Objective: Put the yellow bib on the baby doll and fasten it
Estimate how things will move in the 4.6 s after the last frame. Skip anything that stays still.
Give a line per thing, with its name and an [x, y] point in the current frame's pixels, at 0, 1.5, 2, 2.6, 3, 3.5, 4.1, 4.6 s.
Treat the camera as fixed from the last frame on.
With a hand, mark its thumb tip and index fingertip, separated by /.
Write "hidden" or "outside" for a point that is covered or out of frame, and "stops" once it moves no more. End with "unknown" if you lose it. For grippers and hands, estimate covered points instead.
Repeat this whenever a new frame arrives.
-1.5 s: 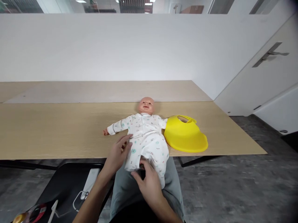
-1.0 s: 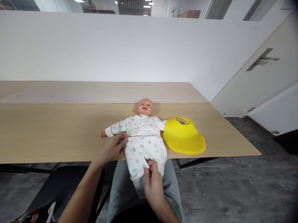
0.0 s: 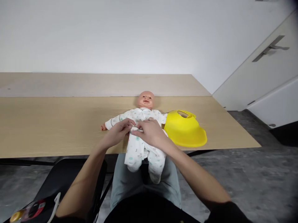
left hand: [132, 126]/[135, 127] [134, 123]/[134, 129] [134, 130]/[132, 131] [129, 135]/[128, 134] [125, 143]/[127, 140] [130, 140]/[126, 136] [130, 138]/[127, 137] [124, 139]/[126, 137]
right hand: [133, 130]/[139, 130] [131, 123]/[131, 123] [132, 123]/[133, 122] [160, 128]/[169, 129] [161, 126]/[165, 130] [163, 128]/[165, 133] [166, 139]/[166, 137] [166, 141]/[167, 137]

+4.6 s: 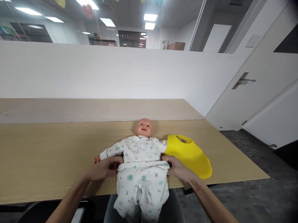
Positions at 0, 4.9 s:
left hand: [118, 174]/[121, 171] [126, 153]/[130, 148]
right hand: [165, 175]/[165, 169] [158, 153]/[153, 145]

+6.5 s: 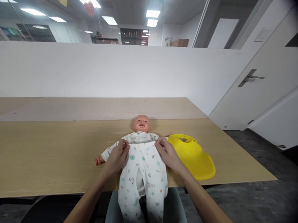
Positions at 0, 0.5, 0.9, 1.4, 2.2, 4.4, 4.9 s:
baby doll in white patterned pajamas: [142, 156] [142, 156] [142, 156] [142, 160] [144, 158] [145, 163] [145, 163]
yellow silicone bib: [191, 157] [191, 157] [191, 157] [191, 157] [190, 156] outside outside
left hand: [128, 146]/[128, 149] [131, 146]/[131, 148] [124, 168]/[127, 173] [133, 174]/[130, 164] [155, 154]/[152, 142] unknown
right hand: [156, 143]/[158, 146] [155, 143]/[154, 143] [134, 182]/[140, 185] [142, 177]/[145, 185] [172, 147]/[178, 141] unknown

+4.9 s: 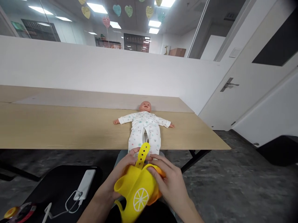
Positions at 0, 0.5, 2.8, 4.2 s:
yellow silicone bib: [139, 188] [147, 194] [144, 190] [153, 130]
right hand: [154, 168]/[151, 162] [171, 183]/[162, 170] [165, 184]/[157, 177] unknown

